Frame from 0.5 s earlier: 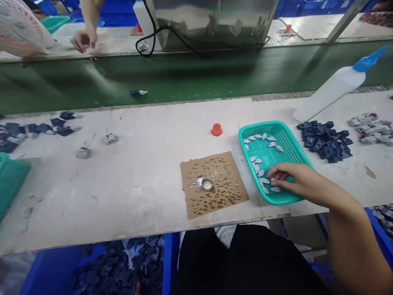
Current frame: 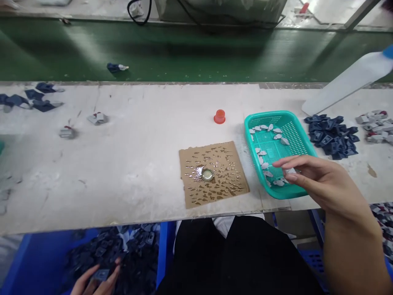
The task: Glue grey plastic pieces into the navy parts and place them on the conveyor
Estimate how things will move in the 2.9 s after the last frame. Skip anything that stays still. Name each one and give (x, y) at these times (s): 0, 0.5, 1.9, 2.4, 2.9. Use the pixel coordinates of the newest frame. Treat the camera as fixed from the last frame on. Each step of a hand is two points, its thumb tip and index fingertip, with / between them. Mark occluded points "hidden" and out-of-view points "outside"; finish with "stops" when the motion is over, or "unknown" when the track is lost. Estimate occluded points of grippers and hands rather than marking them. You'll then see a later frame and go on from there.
navy plastic part: hidden (172, 206) (170, 217) (171, 219) (175, 211)
grey plastic piece: (289, 171) (247, 177) hidden hidden (187, 208)
right hand: (281, 177)/(281, 171) (243, 177)/(241, 165) unknown

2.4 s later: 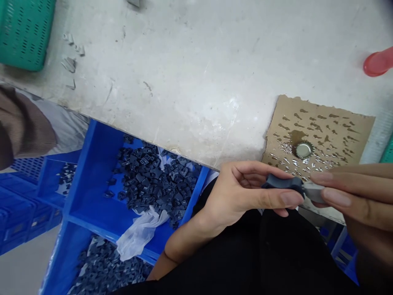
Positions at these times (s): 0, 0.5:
navy plastic part: (284, 185) (296, 178)
left hand: (316, 213)/(291, 184) (343, 219)/(303, 180)

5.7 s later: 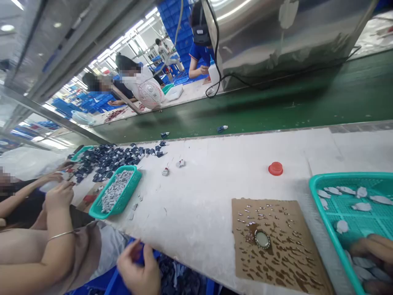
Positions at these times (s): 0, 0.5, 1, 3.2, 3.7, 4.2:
navy plastic part: hidden hidden hidden (231, 121) (221, 125) (221, 125)
grey plastic piece: hidden hidden (331, 264) (237, 120) (226, 123) (226, 123)
grey plastic piece: hidden hidden hidden hidden (356, 240) (330, 263)

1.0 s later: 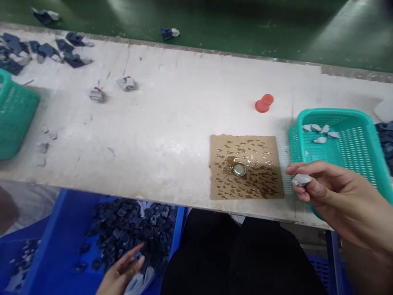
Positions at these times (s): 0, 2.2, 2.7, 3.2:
navy plastic part: hidden (212, 28) (195, 30) (195, 30)
grey plastic piece: (302, 179) (222, 27) (203, 31) (203, 31)
grey plastic piece: hidden hidden (310, 163) (321, 178)
left hand: (147, 251)/(143, 245) (223, 17)/(214, 23) (82, 169)/(52, 163) (153, 241)/(144, 237)

